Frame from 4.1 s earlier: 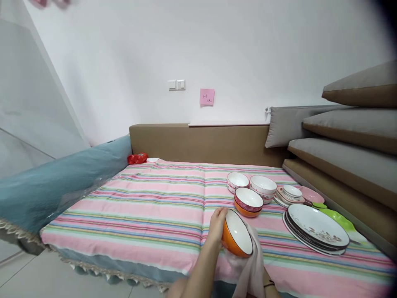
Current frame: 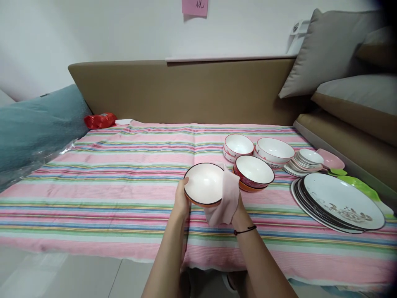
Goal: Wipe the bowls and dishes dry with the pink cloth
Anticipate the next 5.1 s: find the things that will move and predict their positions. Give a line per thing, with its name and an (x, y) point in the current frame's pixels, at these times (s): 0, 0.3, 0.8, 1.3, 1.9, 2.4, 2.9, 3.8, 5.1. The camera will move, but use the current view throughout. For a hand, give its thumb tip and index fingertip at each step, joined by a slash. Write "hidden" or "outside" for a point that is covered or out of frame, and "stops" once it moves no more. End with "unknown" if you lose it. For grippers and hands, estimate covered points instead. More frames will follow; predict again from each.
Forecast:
orange bowl with white interior: (205, 185) (207, 194) (196, 188) (192, 182) (188, 188) (185, 187) (191, 188) (190, 191) (197, 179)
pink cloth: hidden hidden (215, 202) (219, 194) (198, 193) (191, 209) (197, 208) (194, 213) (197, 202)
left hand: (188, 177)/(196, 177) (189, 179)/(199, 179) (188, 182)/(188, 169) (178, 180)/(177, 168) (187, 183)/(188, 170) (182, 180)/(183, 172) (184, 178)/(186, 173) (185, 179)/(186, 181) (192, 170)/(198, 179)

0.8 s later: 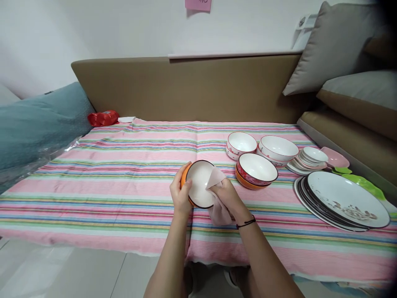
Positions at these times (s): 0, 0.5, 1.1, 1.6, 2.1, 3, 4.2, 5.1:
orange bowl with white interior: (200, 184) (196, 178) (191, 184) (189, 183) (194, 185) (193, 187) (200, 176) (202, 178)
pink cloth: (218, 199) (222, 190) (201, 190) (194, 205) (200, 205) (197, 209) (200, 198) (210, 202)
left hand: (191, 179)/(192, 166) (181, 176)/(181, 165) (190, 180)/(192, 167) (186, 176)/(186, 169) (187, 174)/(188, 169) (188, 176)/(189, 178) (195, 167)/(201, 176) (189, 173)/(200, 173)
right hand: (206, 185)/(206, 176) (225, 175)/(217, 175) (195, 204)/(188, 189) (192, 208)/(189, 207) (201, 212)/(195, 212) (198, 210)/(197, 214) (204, 207)/(197, 191) (208, 205)/(200, 195)

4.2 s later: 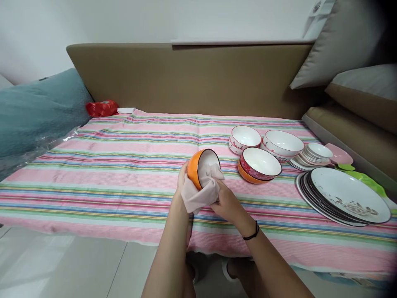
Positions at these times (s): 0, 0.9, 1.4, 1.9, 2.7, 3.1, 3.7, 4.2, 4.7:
orange bowl with white interior: (203, 168) (205, 171) (207, 172) (208, 173) (206, 173) (206, 175) (214, 175) (222, 166) (209, 169)
pink cloth: (203, 190) (213, 195) (216, 194) (216, 201) (213, 199) (210, 203) hidden hidden hidden
left hand: (198, 160)/(205, 168) (192, 165)/(202, 166) unknown
right hand: (207, 199)/(200, 183) (210, 198)/(202, 187) (213, 191)/(212, 194) (211, 192)/(204, 183) (204, 195)/(200, 179) (201, 194)/(198, 177) unknown

